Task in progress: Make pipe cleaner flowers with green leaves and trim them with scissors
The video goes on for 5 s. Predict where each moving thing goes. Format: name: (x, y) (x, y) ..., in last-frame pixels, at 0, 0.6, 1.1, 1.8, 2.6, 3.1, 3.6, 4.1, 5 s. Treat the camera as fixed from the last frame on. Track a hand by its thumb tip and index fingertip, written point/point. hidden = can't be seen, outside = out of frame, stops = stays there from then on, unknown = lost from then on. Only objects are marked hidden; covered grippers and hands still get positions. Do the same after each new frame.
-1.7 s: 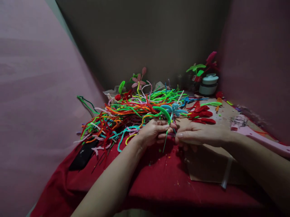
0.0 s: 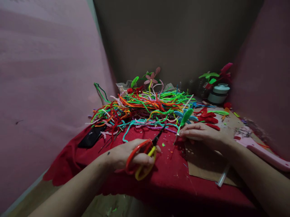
scissors with red and yellow handles: (147, 153) (164, 163) (164, 159) (153, 166) (166, 157) (146, 148) (138, 143) stops
left hand: (153, 161)/(158, 154) (170, 174)/(177, 170) (174, 169)/(171, 169) (157, 182)/(156, 187) (172, 167)/(169, 168) (144, 149)/(144, 147) (183, 134)/(182, 138) (182, 133)/(178, 138) (187, 134)/(184, 133)
right hand: (183, 134)/(181, 138) (182, 135)/(179, 138) (183, 135)/(180, 138) (184, 134)/(181, 138) (184, 134)/(181, 137) (186, 133)/(184, 137) (188, 136)/(185, 138) (185, 138)/(180, 134) (194, 147)/(192, 128)

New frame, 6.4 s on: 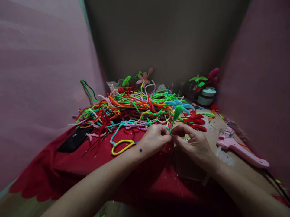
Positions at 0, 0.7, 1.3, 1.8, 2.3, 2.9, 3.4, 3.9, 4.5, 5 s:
blue pipe cleaner flower with green leaf: (177, 112) (177, 115) (173, 112) (176, 112) (184, 114) (170, 114) (181, 106) (203, 96) (200, 104) (200, 103)
yellow tape roll: (185, 140) (186, 143) (187, 146) (185, 148) (184, 147) (180, 148) (185, 146) (189, 148) stops
left hand: (171, 138)/(169, 141) (172, 142)/(170, 142) (174, 139)/(169, 141) (176, 140)/(173, 144) (176, 139)/(172, 142) (175, 123)/(173, 121) (170, 122)/(169, 123) (171, 137)/(171, 139) stops
right hand: (176, 136)/(174, 135) (177, 140)/(171, 137) (177, 131)/(175, 135) (173, 134)/(175, 135) (175, 130)/(176, 132) (168, 128)/(166, 130) (179, 118)/(179, 122) (202, 100)/(204, 100) (202, 112)/(203, 111) (168, 122)/(166, 125)

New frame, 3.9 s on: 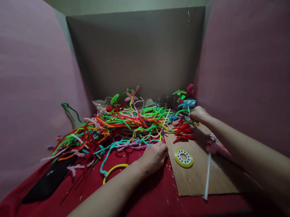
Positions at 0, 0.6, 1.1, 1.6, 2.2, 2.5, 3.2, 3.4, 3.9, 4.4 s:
blue pipe cleaner flower with green leaf: (187, 107) (185, 114) stops
left hand: (167, 151)/(167, 154) (167, 152)/(167, 154) (166, 151)/(166, 153) (161, 152)/(163, 153) (133, 118)/(135, 119) (137, 131)/(139, 131) (144, 135)/(143, 136) (145, 134)/(144, 138) (142, 139)/(143, 139) (138, 137)/(139, 138)
right hand: (186, 110)/(188, 110) (189, 121)/(189, 120) (162, 138)/(160, 141) (162, 152)/(154, 150) (162, 147)/(159, 149) (161, 148)/(158, 151) (161, 149)/(157, 151) (161, 144)/(156, 144) (152, 134)/(151, 139) (152, 132)/(152, 135)

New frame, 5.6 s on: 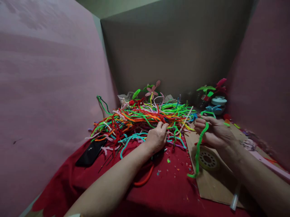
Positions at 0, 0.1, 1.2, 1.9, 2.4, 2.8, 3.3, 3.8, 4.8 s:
green pipe cleaner: (199, 142) (191, 144) (169, 128) (161, 123) (130, 102) (138, 103) (148, 101) (166, 120) (172, 128)
green pipe cleaner: hidden hidden hidden hidden (146, 121) (160, 93) (179, 92) (176, 119) (176, 127)
left hand: (168, 133)/(169, 125) (170, 134)/(172, 125) (163, 122)/(165, 126) (163, 120)/(165, 123) (133, 107)/(135, 109) (137, 108)/(139, 110) (144, 110)/(145, 111) (166, 124)/(164, 123) (172, 131)/(175, 134)
right hand: (200, 118)/(207, 118) (196, 120)/(200, 119) (175, 128)/(179, 128) (180, 130)/(182, 128) (150, 128)/(150, 130) (163, 100)/(165, 100) (182, 100)/(182, 98) (177, 126)/(175, 124) (175, 129)/(175, 132)

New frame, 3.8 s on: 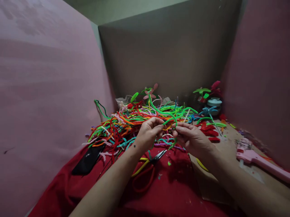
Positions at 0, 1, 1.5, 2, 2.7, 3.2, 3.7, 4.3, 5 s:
green pipe cleaner: (166, 122) (172, 131) (172, 134) (171, 134) (172, 133) (174, 135) (168, 129) stops
green pipe cleaner: (175, 122) (175, 129) (175, 133) (174, 133) (176, 131) (177, 137) (169, 133) stops
left hand: (166, 126)/(164, 125) (172, 134)/(175, 137) (172, 137)/(172, 139) (172, 139)/(172, 141) (178, 139)/(173, 136) (174, 139)/(174, 138) (171, 129)/(170, 132) (168, 127)/(169, 129) (169, 127)/(165, 131)
right hand: (177, 128)/(175, 126) (175, 131)/(175, 134) (173, 133)/(173, 131) (174, 133)/(175, 131) (175, 131)/(175, 133) (173, 146)/(174, 150) (172, 138)/(168, 132) (169, 143)/(164, 125) (169, 142)/(166, 138)

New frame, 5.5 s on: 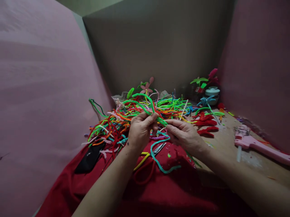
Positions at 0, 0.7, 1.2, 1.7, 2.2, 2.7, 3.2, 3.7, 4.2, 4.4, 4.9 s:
green pipe cleaner: (159, 119) (187, 105) (182, 108) (171, 120) (162, 120) (151, 120) (151, 120) (153, 122) (161, 126) (164, 127) (164, 125)
green pipe cleaner: (163, 122) (187, 109) (184, 112) (174, 121) (165, 124) (157, 125) (156, 125) (157, 128) (163, 131) (165, 131) (167, 128)
turquoise pipe cleaner: (156, 161) (159, 163) (151, 120) (136, 122) stops
left hand: (158, 114)/(157, 121) (155, 140)/(158, 142) (149, 115)/(149, 116) (174, 121)/(174, 120) (166, 116)/(159, 122) (152, 113)/(151, 119) (151, 111)/(149, 116) (155, 112)/(151, 117) (164, 120)/(161, 122) (166, 123)/(164, 125) (166, 123)/(164, 123)
right hand: (166, 126)/(162, 126) (185, 109)/(186, 112) (182, 112)/(181, 115) (174, 123)/(176, 127) (168, 129)/(164, 136) (166, 135)/(161, 139) (166, 134)/(167, 139) (167, 137)/(166, 138) (166, 133)/(166, 135) (164, 134)/(167, 136) (167, 129)/(167, 134)

